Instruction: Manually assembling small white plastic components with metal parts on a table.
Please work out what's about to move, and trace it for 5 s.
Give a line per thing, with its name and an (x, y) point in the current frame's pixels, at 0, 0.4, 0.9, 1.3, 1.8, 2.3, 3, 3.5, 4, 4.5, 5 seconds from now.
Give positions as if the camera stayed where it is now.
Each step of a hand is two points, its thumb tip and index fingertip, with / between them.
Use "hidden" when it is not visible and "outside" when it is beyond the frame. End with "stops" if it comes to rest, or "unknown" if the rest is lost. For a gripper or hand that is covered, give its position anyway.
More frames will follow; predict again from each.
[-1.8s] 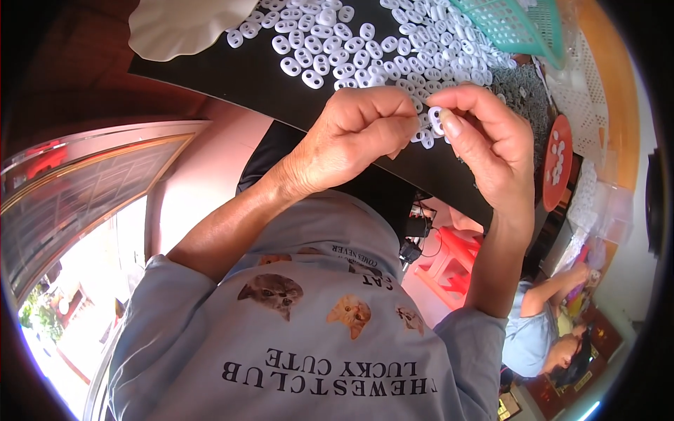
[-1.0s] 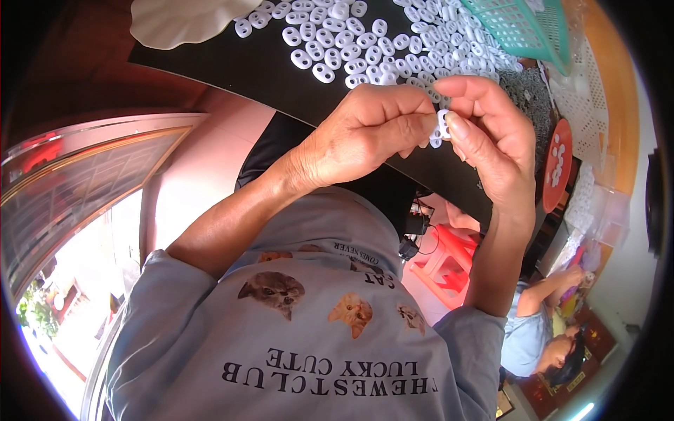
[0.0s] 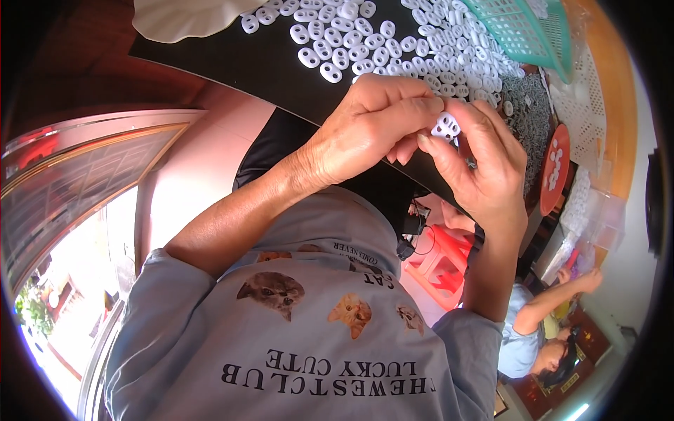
white oval two-hole plastic cord lock: (448, 126) (447, 131) (446, 146) (443, 154) (440, 151) (445, 143) hidden hidden hidden (441, 131) (487, 150)
left hand: (434, 104)/(430, 132) (442, 112)/(435, 134) (437, 132)/(427, 144) (435, 140)/(422, 153) (430, 138)/(427, 150) (442, 126)/(422, 147) (424, 139)/(434, 132) (423, 134)/(431, 123) (413, 131)/(429, 111) (434, 114)/(430, 136) (436, 122)/(422, 148)
right hand: (429, 135)/(447, 103) (428, 136)/(449, 102) (424, 151)/(450, 136) (422, 159)/(446, 143) (415, 154)/(444, 141) (416, 153)/(448, 130) (409, 135)/(434, 134) (404, 124)/(434, 129) (400, 125)/(432, 129) (455, 135)/(442, 131) (496, 147)/(487, 147)

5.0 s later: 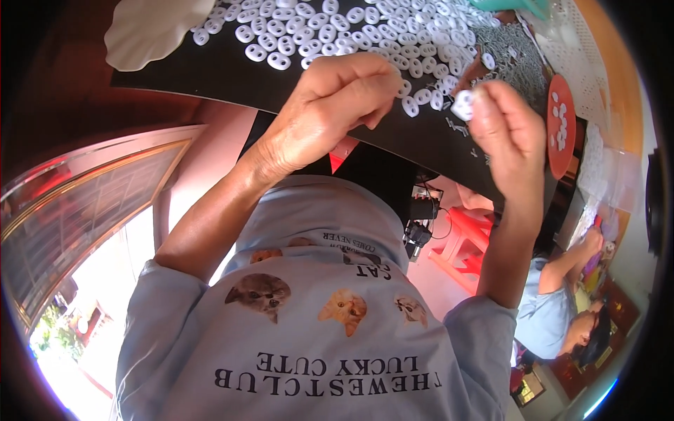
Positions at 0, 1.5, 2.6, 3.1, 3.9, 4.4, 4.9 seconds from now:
white oval two-hole plastic cord lock: (463, 104) hidden hidden hidden (502, 137) (496, 144) hidden
left hand: (388, 81)/(382, 113) (473, 138)/(474, 134) (467, 143)/(469, 135) (463, 148)/(465, 141) (502, 132)/(492, 135) (493, 134)/(485, 143) (442, 140)/(429, 140)
right hand: (472, 98)/(465, 102) (487, 144)/(492, 140) (483, 146)/(494, 145) (481, 153)/(491, 146) (514, 136)/(513, 135) (489, 147)/(500, 142) (562, 126)/(560, 122)

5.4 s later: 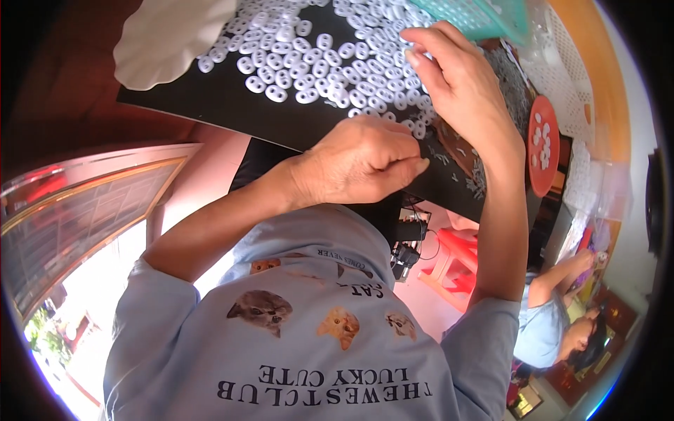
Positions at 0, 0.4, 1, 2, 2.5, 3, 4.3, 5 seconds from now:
small white plastic insert: hidden hidden hidden hidden (441, 116) hidden (355, 99) (352, 98)
left hand: (417, 164)/(400, 166) (415, 168)/(402, 166) (413, 175)/(401, 170) (407, 173)/(400, 168) (418, 141)/(421, 131) (408, 159)/(385, 165) (348, 104)/(360, 116) (344, 100)/(356, 112)
right hand: (419, 55)/(414, 38) (379, 35)/(363, 16) (382, 36)/(375, 23) (382, 24)/(384, 20) (448, 117)/(445, 120) (410, 167)/(417, 172) (406, 142)/(413, 136) (395, 123)/(405, 118)

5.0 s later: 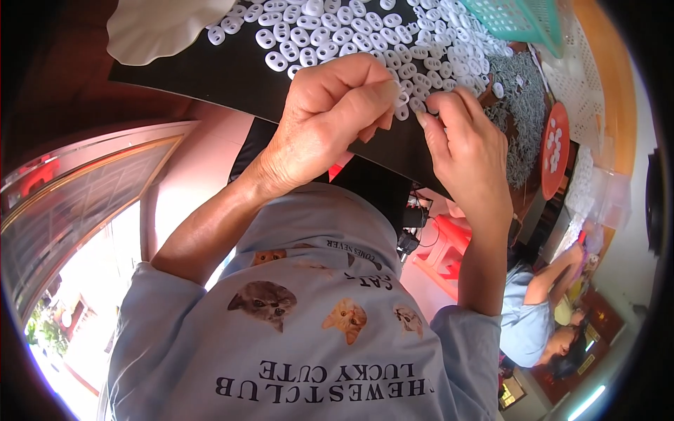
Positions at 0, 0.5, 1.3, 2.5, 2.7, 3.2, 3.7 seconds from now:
small white plastic insert: (392, 89) (390, 89) (407, 102) (409, 108) stops
left hand: (382, 90)/(393, 104) (366, 80)/(382, 96) (397, 112)/(399, 117) (399, 119)/(396, 123) stops
right hand: (426, 118)/(437, 113) (378, 121)/(407, 108) (442, 114)/(450, 105) (432, 118)/(439, 119) (500, 133)/(500, 135) (506, 143)/(508, 137) (487, 138)/(493, 136)

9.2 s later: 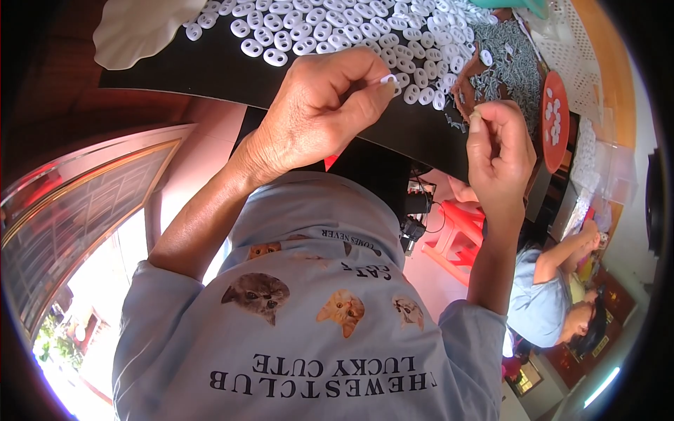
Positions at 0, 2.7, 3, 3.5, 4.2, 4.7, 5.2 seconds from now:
right hand: (477, 123)/(483, 111) (414, 99)/(422, 92) (405, 100)/(417, 97) (420, 95)/(429, 99) (405, 61)/(409, 61) (401, 53)/(399, 57) (397, 58)/(396, 63)

